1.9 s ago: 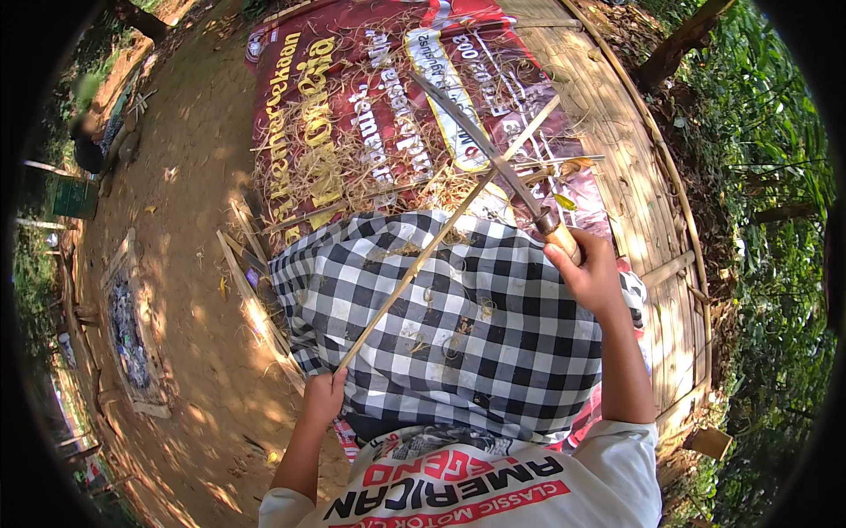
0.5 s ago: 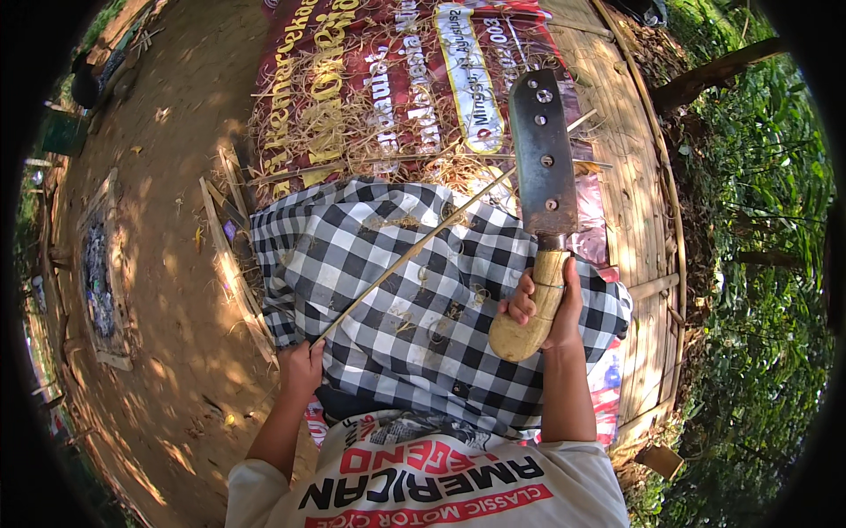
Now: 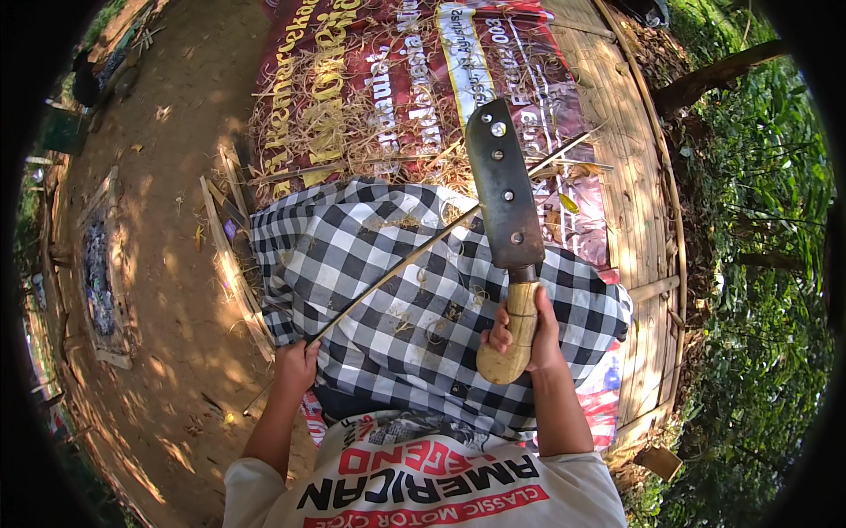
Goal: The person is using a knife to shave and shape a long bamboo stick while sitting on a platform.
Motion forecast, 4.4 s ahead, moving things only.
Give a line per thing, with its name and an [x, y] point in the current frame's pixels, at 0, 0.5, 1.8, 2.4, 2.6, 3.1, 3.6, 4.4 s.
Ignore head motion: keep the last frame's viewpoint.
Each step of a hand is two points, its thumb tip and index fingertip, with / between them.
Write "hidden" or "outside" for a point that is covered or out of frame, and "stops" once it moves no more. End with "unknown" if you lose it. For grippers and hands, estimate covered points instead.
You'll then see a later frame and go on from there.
large knife with perforated blade and wooden handle: [514, 231] [502, 241] [492, 240] [469, 280] [471, 275] [473, 276] [498, 267] [525, 245]
left hand: [316, 343]/[307, 354] [311, 343]/[303, 354] [312, 344]/[303, 359] [314, 341]/[305, 355] [314, 340]/[305, 357] [315, 339]/[305, 356] [313, 332]/[295, 352] [319, 328]/[292, 343]
right hand: [561, 282]/[515, 315] [546, 293]/[499, 328] [547, 306]/[499, 343] [525, 327]/[486, 366] [529, 321]/[486, 363] [524, 331]/[482, 371] [536, 332]/[487, 364] [558, 309]/[508, 337]

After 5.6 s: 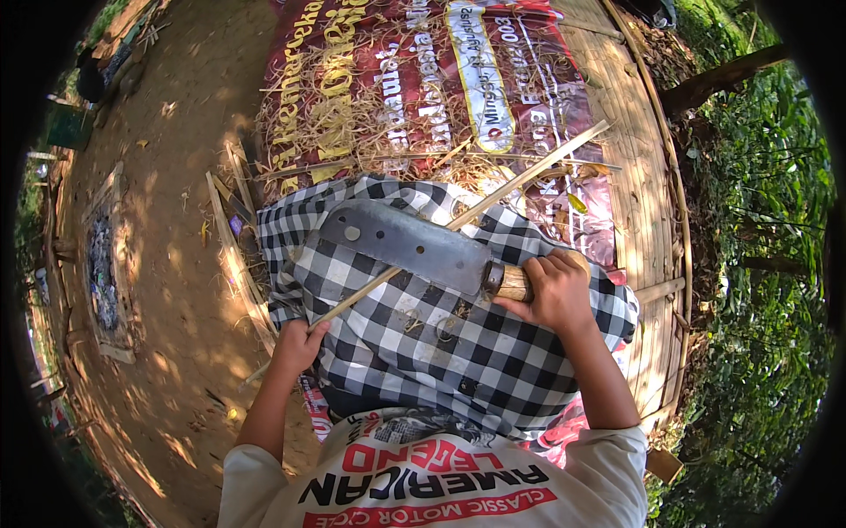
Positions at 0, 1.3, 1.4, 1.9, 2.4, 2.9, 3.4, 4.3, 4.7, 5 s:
large knife with perforated blade and wooden handle: [449, 261] [561, 210] [506, 247] [494, 259] [540, 237] [479, 271] [496, 261] [434, 240] [450, 243] [466, 238]
long thin bamboo stick: [443, 232] [445, 243] [441, 249] [445, 254] [433, 230] [425, 245] [420, 232] [439, 228] [402, 253] [403, 249]
right hand: [499, 297]/[535, 277] [597, 284]/[543, 305] [564, 303]/[517, 328] [554, 331]/[508, 349] [572, 314]/[520, 341] [537, 319]/[495, 349] [542, 317]/[497, 346] [475, 333]/[493, 319] [496, 289]/[524, 265] [518, 280]/[543, 249]

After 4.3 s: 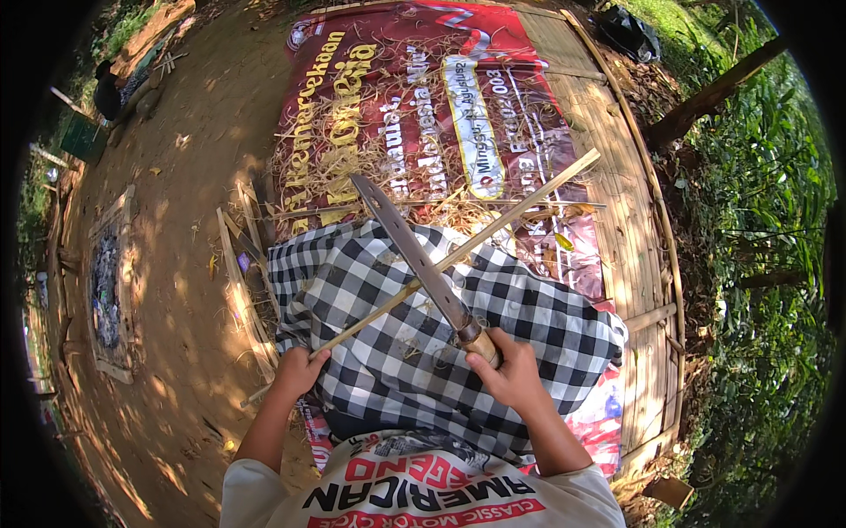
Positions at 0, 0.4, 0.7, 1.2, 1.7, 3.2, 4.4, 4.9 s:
large knife with perforated blade and wooden handle: [430, 276] [444, 280] [458, 275] [665, 203] [512, 229] [545, 219] [572, 202] [421, 290]
long thin bamboo stick: [436, 269] [402, 292] [403, 289] [427, 244] [411, 249] [412, 302] [410, 299] [396, 315]
left hand: [329, 352]/[308, 368] [329, 351]/[310, 370] [329, 350]/[308, 370] [328, 348]/[311, 367] [317, 353]/[311, 359] [328, 384]/[319, 393] [326, 384]/[320, 387] [328, 383]/[319, 385]
right hand: [467, 357]/[483, 346] [486, 320]/[511, 297] [506, 312]/[528, 282] [656, 252]/[669, 255] [544, 302]/[572, 278] [566, 270]/[590, 266] [586, 280]/[599, 278] [469, 326]/[494, 305]

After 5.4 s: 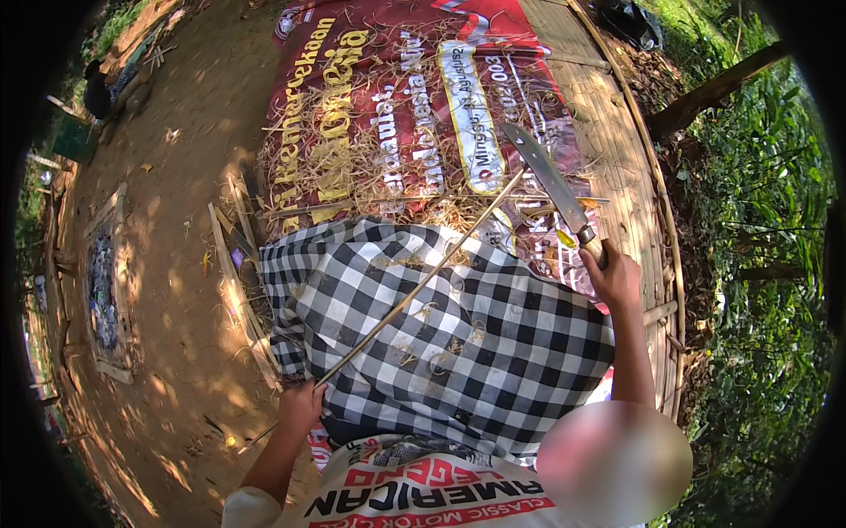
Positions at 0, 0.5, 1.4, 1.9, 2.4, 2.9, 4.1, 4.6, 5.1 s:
large knife with perforated blade and wooden handle: [563, 199] [545, 198] [397, 280] [419, 279] [476, 245] [525, 207] [602, 162] [637, 250] [401, 283]
long thin bamboo stick: [407, 300] [402, 263] [390, 306] [398, 304] [410, 295] [414, 289] [415, 280] [415, 273] [392, 307]
right hand: [578, 254]/[599, 254] [558, 268]/[576, 267] [444, 322]/[475, 303] [471, 314]/[499, 288] [524, 289]/[552, 269] [565, 265]/[593, 258] [609, 217]/[629, 227] [635, 276]/[634, 296] [453, 335]/[486, 315]

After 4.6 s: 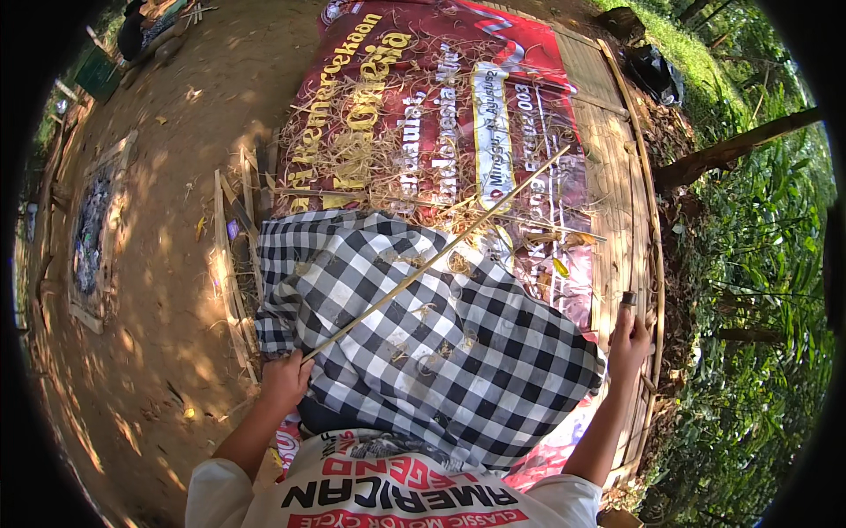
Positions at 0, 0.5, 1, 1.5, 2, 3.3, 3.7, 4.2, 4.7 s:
large knife with perforated blade and wooden handle: [629, 288] [409, 279] [443, 266] [461, 264] [639, 241] [420, 264] [518, 205] [571, 210] [538, 234]
long thin bamboo stick: [416, 275] [388, 304] [408, 292] [403, 293] [405, 260] [379, 286] [389, 283] [399, 270] [395, 297]
left hand: [310, 360]/[301, 364] [310, 362]/[302, 365] [313, 364]/[304, 369] [314, 359]/[304, 366] [308, 354]/[304, 360] [308, 362]/[298, 372] [304, 363]/[294, 374] [303, 366]/[296, 377] [289, 362]/[281, 371]
right hand: [625, 311]/[620, 330] [451, 337]/[484, 323] [479, 312]/[507, 295] [508, 290]/[538, 273] [621, 270]/[613, 288] [456, 310]/[483, 297] [533, 254]/[550, 258] [560, 242]/[555, 257] [538, 322]/[532, 306]

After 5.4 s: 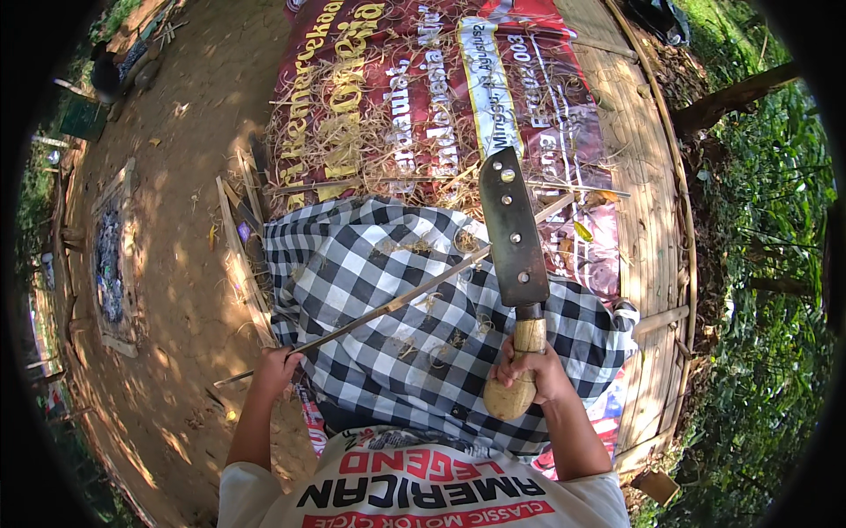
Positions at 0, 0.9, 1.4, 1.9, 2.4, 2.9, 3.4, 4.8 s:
large knife with perforated blade and wooden handle: [521, 273] [559, 287] [529, 303] [538, 299] [558, 296] [505, 319] [545, 301] [497, 313]
long thin bamboo stick: [414, 293] [398, 314] [402, 313] [404, 318] [403, 315] [397, 315] [402, 311] [410, 294]
left hand: [303, 353]/[293, 358] [292, 353]/[277, 357] [290, 354]/[277, 357] [290, 356]/[277, 357] [295, 355]/[283, 356] [290, 355]/[284, 359] [296, 353]/[286, 360] [322, 346]/[310, 353]
right hand: [521, 365]/[515, 347] [558, 370]/[548, 356] [528, 388]/[519, 375] [543, 388]/[532, 374] [530, 387]/[523, 373] [514, 405]/[505, 392] [529, 398]/[520, 382] [504, 407]/[493, 393]

